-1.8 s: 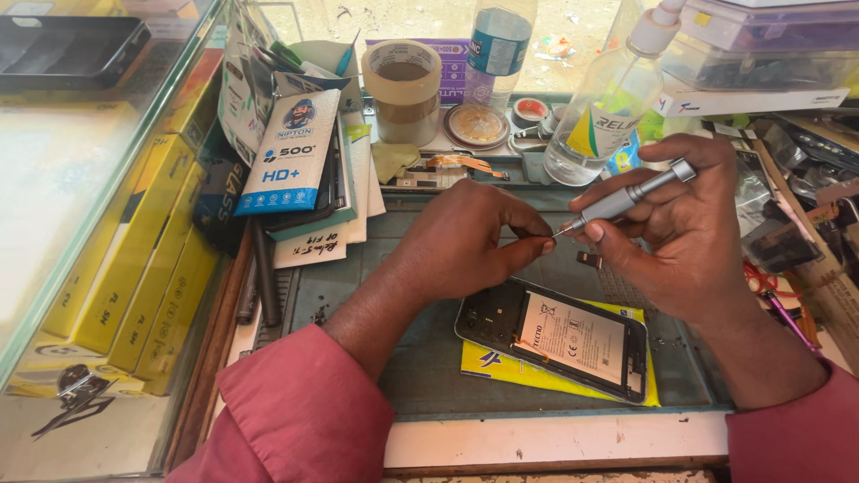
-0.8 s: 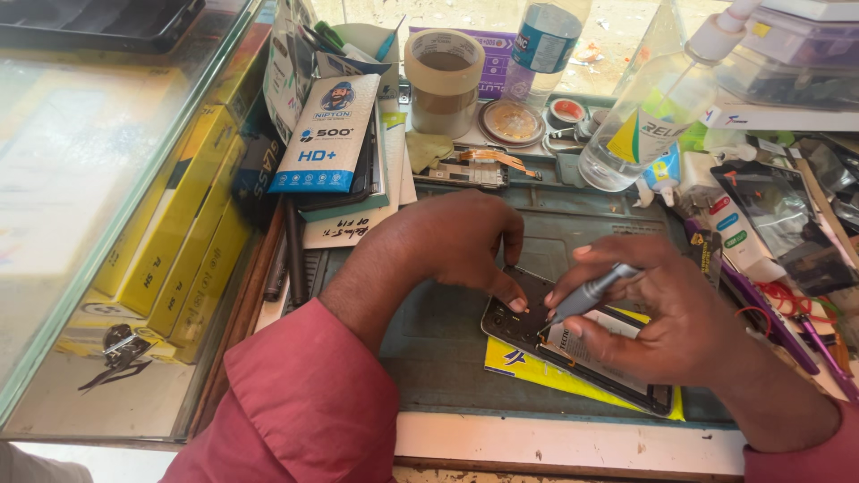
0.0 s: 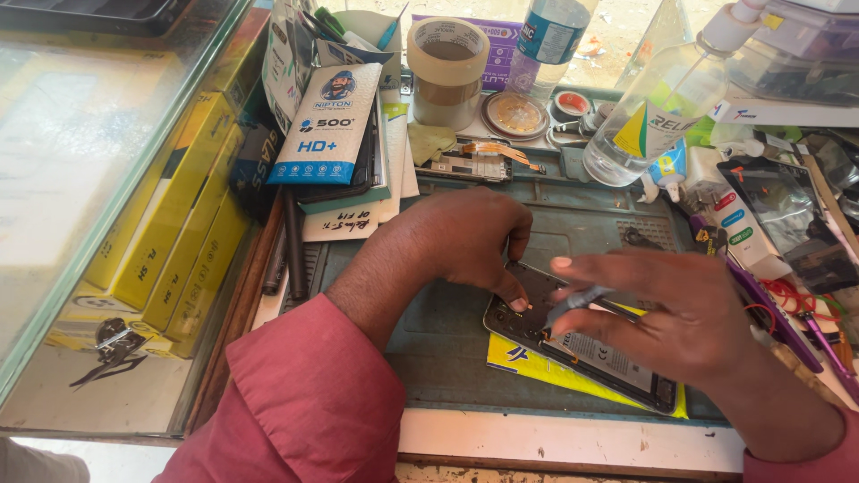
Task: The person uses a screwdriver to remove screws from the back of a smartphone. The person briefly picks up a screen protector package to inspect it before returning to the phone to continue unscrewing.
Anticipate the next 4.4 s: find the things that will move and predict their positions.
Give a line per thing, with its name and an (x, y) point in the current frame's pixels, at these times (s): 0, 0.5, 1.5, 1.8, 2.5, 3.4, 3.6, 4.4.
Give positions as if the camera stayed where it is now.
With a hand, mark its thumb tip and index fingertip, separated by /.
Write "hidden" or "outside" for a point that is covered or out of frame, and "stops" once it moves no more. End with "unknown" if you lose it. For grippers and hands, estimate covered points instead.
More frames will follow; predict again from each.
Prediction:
silver precision screwdriver: (574, 303) (574, 301) (583, 301) (580, 302) (586, 294) (766, 190) (773, 186) (684, 338)
flat yellow screen protector package: (588, 353) (588, 353) (588, 353) (588, 353) (588, 353) (596, 351) (595, 349) (563, 350)
left hand: (512, 315)/(502, 257) (515, 315)/(504, 259) (515, 316)/(506, 260) (515, 317)/(505, 260) (516, 315)/(508, 260) (632, 419)/(670, 327) (633, 407)/(669, 323) (619, 396)/(626, 325)
right hand: (565, 331)/(555, 259) (569, 324)/(559, 260) (574, 326)/(568, 260) (580, 323)/(568, 259) (578, 327)/(571, 250) (743, 186)/(809, 126) (743, 185)/(804, 122) (659, 398)/(645, 344)

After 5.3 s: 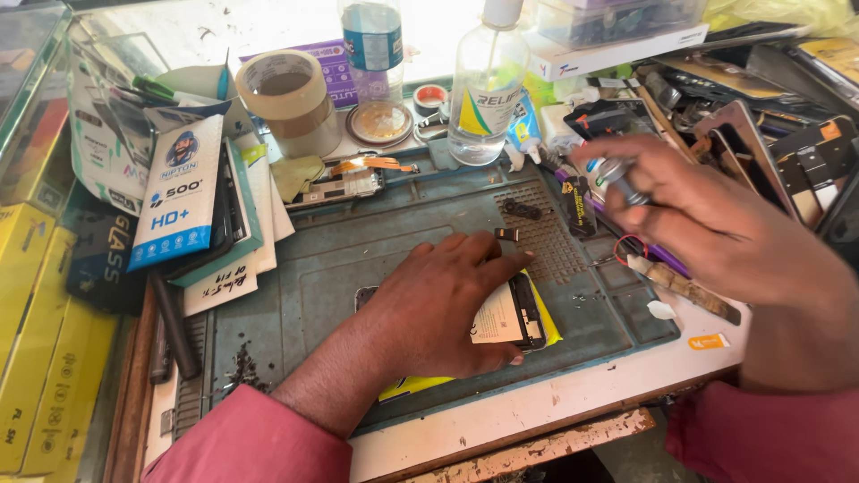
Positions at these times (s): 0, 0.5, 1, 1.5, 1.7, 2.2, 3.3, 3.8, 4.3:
silver precision screwdriver: (617, 178) (688, 258) (655, 264) (680, 263) (674, 250) (606, 287) (603, 290) stops
left hand: (510, 363)/(528, 260) (504, 375)/(513, 276) (489, 361)/(493, 277) (457, 259)/(471, 253) (470, 265)/(474, 254) (512, 322)/(504, 297) (505, 306)/(512, 297) (501, 304)/(509, 298) (493, 305)/(509, 296)
right hand: (623, 214)/(587, 162) (656, 272)/(692, 225) (629, 278)/(675, 212) (660, 261)/(720, 207) (651, 252)/(725, 190) (580, 291)/(659, 256) (579, 293)/(656, 254) (571, 299)/(644, 258) (576, 297)/(652, 253)

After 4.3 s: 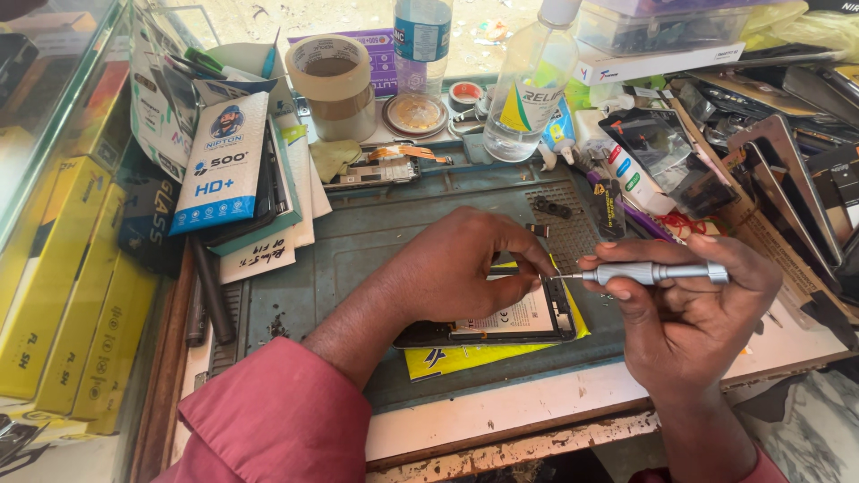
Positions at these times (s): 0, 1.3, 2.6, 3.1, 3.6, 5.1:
silver precision screwdriver: (642, 274) (624, 275) (622, 284) (631, 285) (626, 286) (636, 294)
left hand: (531, 283)/(548, 275) (531, 298)/(539, 287) (534, 299)/(543, 287) (533, 300)/(536, 289) (532, 300)/(538, 287) (515, 321)/(521, 273)
right hand: (617, 277)/(698, 237) (596, 285)/(665, 234) (598, 294)/(661, 241) (605, 296)/(679, 241) (600, 296)/(669, 242) (612, 318)/(657, 249)

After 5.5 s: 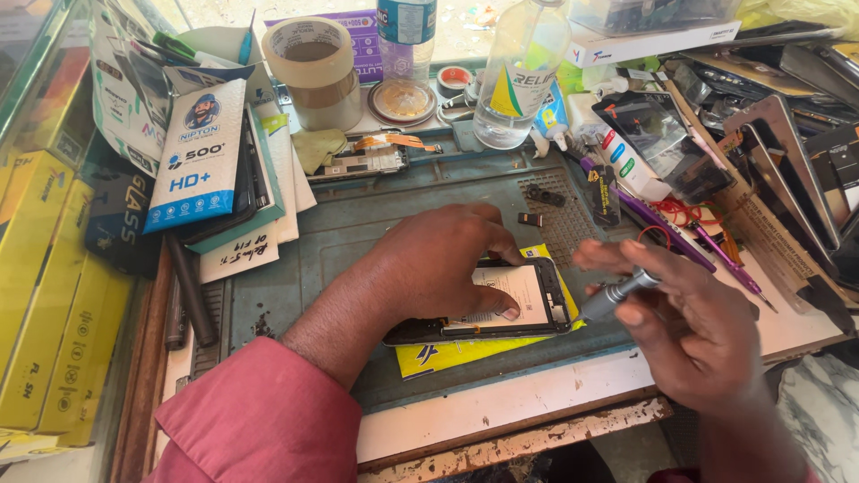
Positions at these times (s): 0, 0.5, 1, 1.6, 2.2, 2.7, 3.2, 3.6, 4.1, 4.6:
silver precision screwdriver: (616, 294) (612, 293) (620, 292) (619, 297) (613, 295) (679, 274) (670, 158) (673, 187) (626, 223) (623, 236)
left hand: (505, 315)/(511, 267) (504, 314)/(507, 266) (504, 313)/(507, 265) (506, 316)/(510, 268) (507, 316)/(510, 267) (501, 274)/(500, 237) (402, 267)/(400, 255) (414, 278)/(399, 263) (430, 281)/(399, 267) (432, 275)/(395, 265)
right hand: (623, 314)/(637, 249) (596, 322)/(624, 240) (597, 308)/(627, 242) (605, 315)/(628, 249) (604, 323)/(635, 244) (655, 282)/(728, 203) (645, 171)/(697, 93) (654, 200)/(686, 125) (613, 244)/(619, 173) (611, 255)/(607, 189)

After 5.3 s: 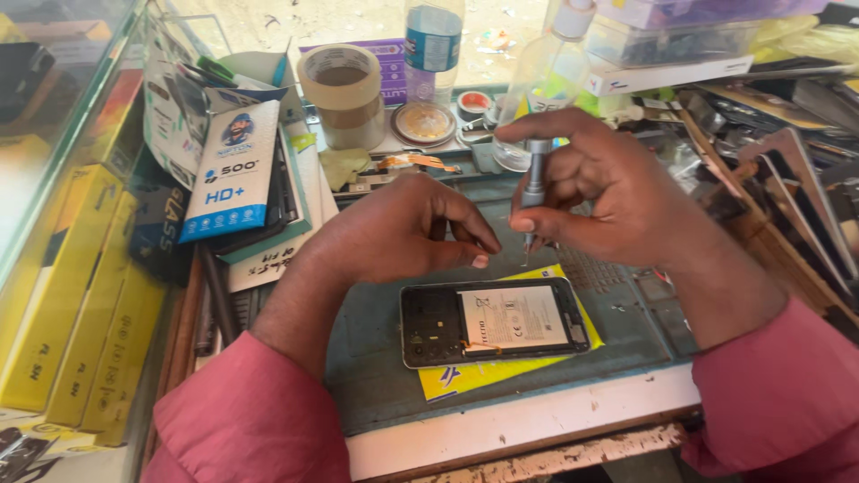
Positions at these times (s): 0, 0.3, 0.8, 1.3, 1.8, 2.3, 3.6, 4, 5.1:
silver precision screwdriver: (533, 192) (531, 197) (524, 199) (562, 167) (564, 164) (541, 177) (450, 246) (444, 247) (465, 241)
left hand: (483, 262)/(501, 249) (477, 272)/(492, 254) (491, 270)/(501, 261) (491, 230)/(498, 233) (484, 216)/(493, 226) (426, 245)/(421, 237) (414, 305)/(388, 294) stops
right hand: (525, 225)/(506, 137) (524, 221)/(515, 137) (517, 224)/(514, 136) (540, 192)/(580, 105) (544, 190)/(581, 109) (527, 206)/(555, 121) (451, 277)/(425, 195) (448, 269)/(422, 202) (461, 267)/(442, 205)

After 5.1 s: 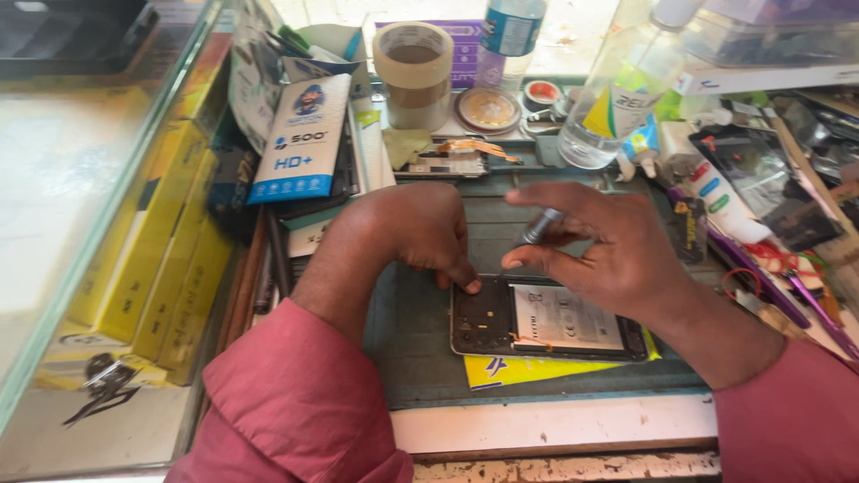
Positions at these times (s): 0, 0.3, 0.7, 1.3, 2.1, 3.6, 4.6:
silver precision screwdriver: (532, 233) (521, 237) (524, 235) (533, 236) (649, 206) (607, 225) (614, 216)
small black camera lens cover: hidden hidden hidden hidden (620, 216) (554, 236) (547, 241)
left hand: (468, 292)/(444, 281) (469, 292)/(444, 279) (468, 291)/(446, 278) (470, 292)/(442, 280) (466, 289)/(452, 277) (515, 250)/(507, 229) (489, 236)/(485, 235)
right hand: (522, 260)/(512, 194) (523, 268)/(508, 185) (516, 261)/(501, 199) (516, 271)/(512, 197) (623, 227)/(639, 210) (571, 253)/(568, 235) (588, 232)/(573, 218)

